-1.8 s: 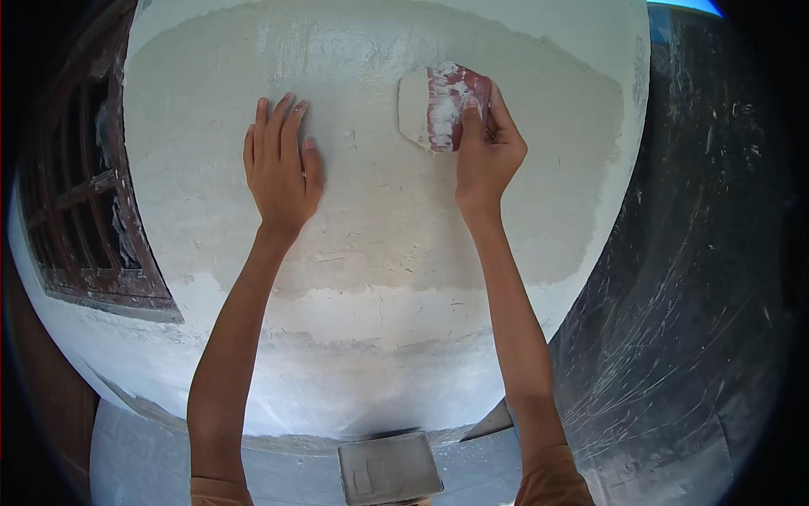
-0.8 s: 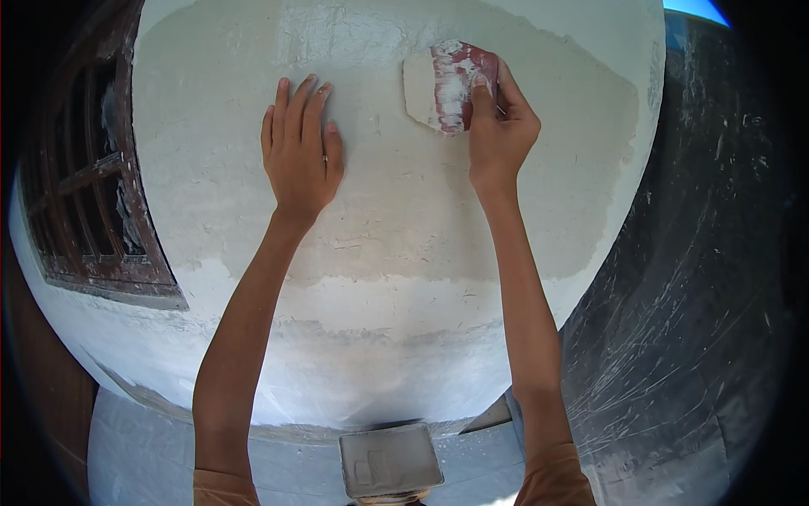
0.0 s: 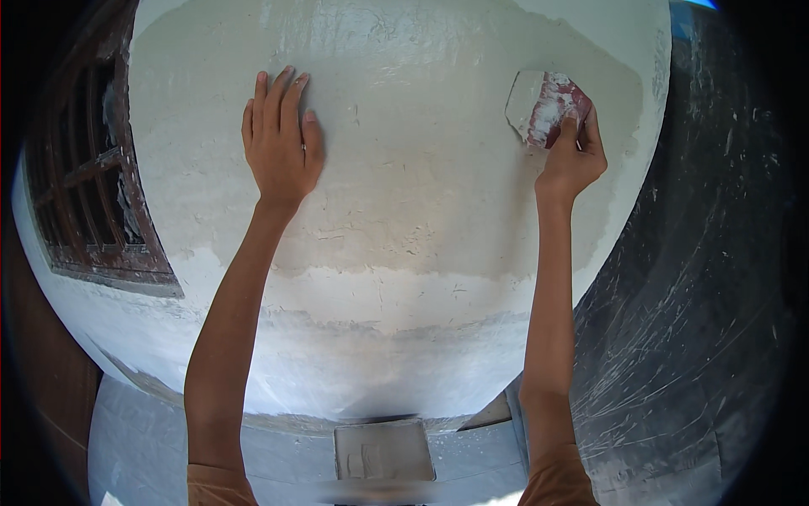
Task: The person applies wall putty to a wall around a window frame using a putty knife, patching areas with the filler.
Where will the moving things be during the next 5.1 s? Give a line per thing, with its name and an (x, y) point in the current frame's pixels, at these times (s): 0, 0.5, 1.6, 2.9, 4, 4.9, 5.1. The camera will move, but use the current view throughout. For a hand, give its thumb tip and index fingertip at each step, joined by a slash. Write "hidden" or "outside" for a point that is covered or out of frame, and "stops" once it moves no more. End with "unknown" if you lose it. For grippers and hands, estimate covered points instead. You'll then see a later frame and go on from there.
red putty scraper: (546, 110) (475, 139) (378, 463) (372, 483) (373, 403) (408, 197) (438, 145)
left hand: (305, 114)/(304, 79) (295, 162)/(296, 125) (324, 480)/(317, 472) (345, 489)/(347, 487) (298, 407)/(293, 392) (204, 197)/(197, 153) (224, 158)/(221, 113)
right hand: (568, 111)/(581, 99) (507, 141)/(521, 121) (383, 460)/(381, 453) (378, 481)/(372, 477) (385, 405)/(385, 396) (457, 216)/(439, 207) (482, 161)/(462, 154)

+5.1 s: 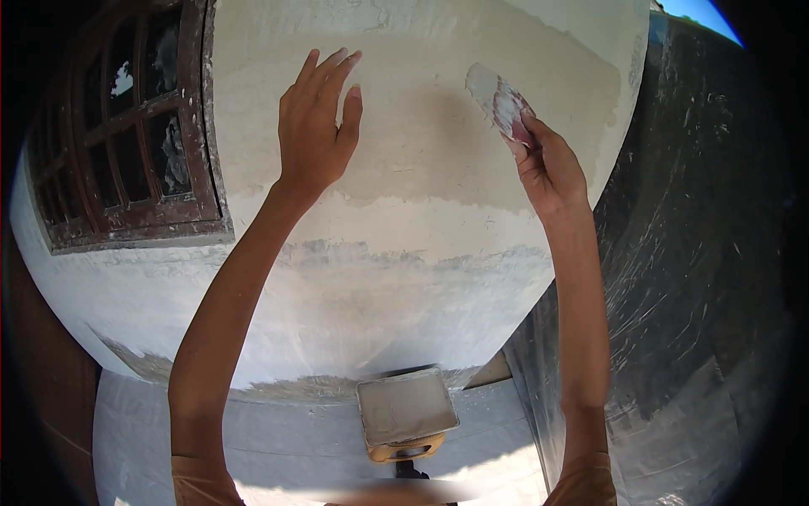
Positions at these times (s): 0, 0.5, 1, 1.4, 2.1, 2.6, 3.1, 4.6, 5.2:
red putty scraper: (501, 105) (481, 54) (429, 67) (423, 72) (470, 86) (497, 64) (444, 42) (444, 48) (512, 63)
left hand: (352, 90)/(357, 57) (366, 72)/(371, 44) (351, 81)/(358, 50) (349, 79)/(353, 47) (348, 62)/(351, 30) (344, 63)/(344, 31) stops
right hand: (529, 116)/(514, 111) (497, 62)/(504, 46) (422, 99)/(408, 79) (416, 109)/(400, 88) (473, 110)/(470, 82) (515, 64)/(532, 49) (477, 37)/(490, 23) (467, 46)/(477, 28) (526, 64)/(539, 55)

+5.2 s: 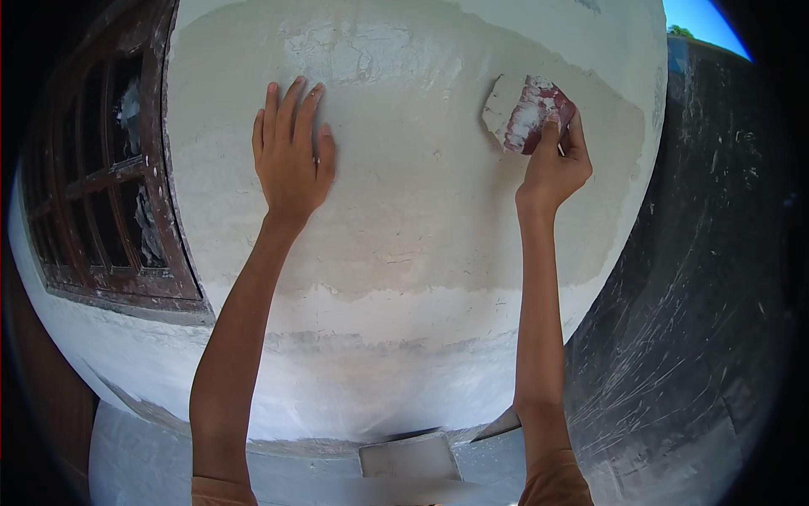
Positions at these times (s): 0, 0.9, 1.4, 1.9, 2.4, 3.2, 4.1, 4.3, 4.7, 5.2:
red putty scraper: (527, 114) (496, 110) (437, 83) (450, 108) (506, 127) (481, 97) (497, 118) (585, 140) (576, 147) (596, 164)
right hand: (545, 116)/(559, 102) (524, 114)/(536, 97) (470, 76)/(481, 54) (483, 106)/(492, 82) (531, 130)/(543, 114) (526, 100)/(536, 81) (523, 119)/(534, 103) (601, 148)/(609, 134) (594, 154)/(605, 144) (610, 175)/(617, 163)

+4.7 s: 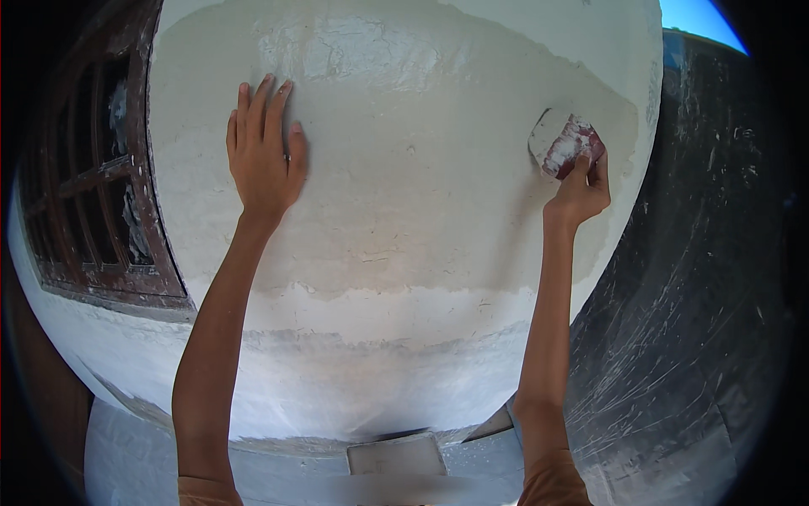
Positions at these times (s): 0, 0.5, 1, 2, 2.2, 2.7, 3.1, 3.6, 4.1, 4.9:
red putty scraper: (565, 143) (587, 161) (588, 165) (554, 141) (406, 86) (443, 67) (449, 90) (505, 106) (496, 126) (541, 135)
right hand: (584, 150)/(596, 139) (602, 172)/(610, 160) (601, 172)/(608, 158) (558, 142)/(567, 124) (442, 82)/(452, 55) (472, 57)/(480, 37) (467, 88)/(474, 67) (529, 109)/(537, 95) (526, 132)/(538, 116) (571, 144)/(582, 132)

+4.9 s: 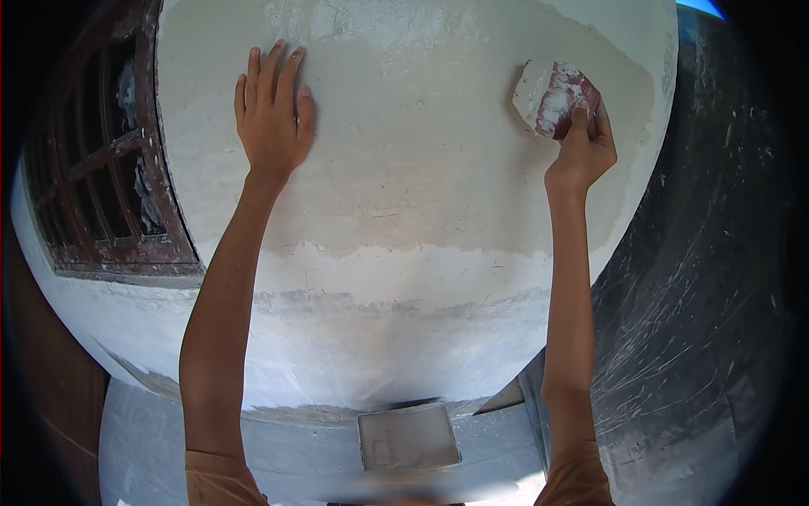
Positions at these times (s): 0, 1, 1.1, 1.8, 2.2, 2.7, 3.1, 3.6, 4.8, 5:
red putty scraper: (554, 99) (423, 405) (425, 421) (404, 464) (402, 466) (400, 469) (405, 464) (413, 429) (507, 146) (480, 114)
left hand: (301, 88)/(300, 51) (312, 391)/(308, 373) (327, 413)/(321, 397) (362, 475)/(357, 473) (365, 475)/(368, 473) (365, 475)/(365, 473) (364, 478)/(362, 475) (341, 440)/(337, 432) (256, 147)/(247, 95) (273, 129)/(270, 81)
right hand: (584, 107)/(595, 97) (433, 398)/(438, 390) (434, 413)/(438, 405) (410, 462)/(405, 457) (409, 464)/(404, 460) (406, 465)/(400, 461) (410, 456)/(404, 452) (422, 426)/(420, 418) (538, 161)/(528, 141) (508, 123)/(504, 102)

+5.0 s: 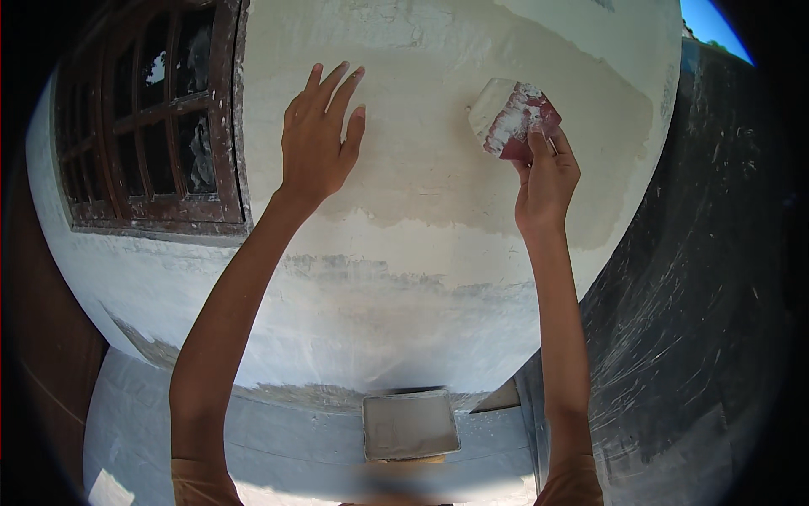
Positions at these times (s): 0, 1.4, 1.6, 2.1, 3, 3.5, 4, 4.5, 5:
red putty scraper: (512, 120) (459, 108) (471, 77) (444, 62) (502, 75) (444, 79) (515, 101) (459, 72) (448, 72)
right hand: (532, 129)/(530, 114) (474, 126)/(474, 94) (494, 77)/(509, 52) (471, 61)/(484, 38) (510, 71)/(525, 58) (472, 78)/(483, 55) (532, 103)/(548, 88) (483, 70)/(496, 51) (471, 67)/(483, 49)

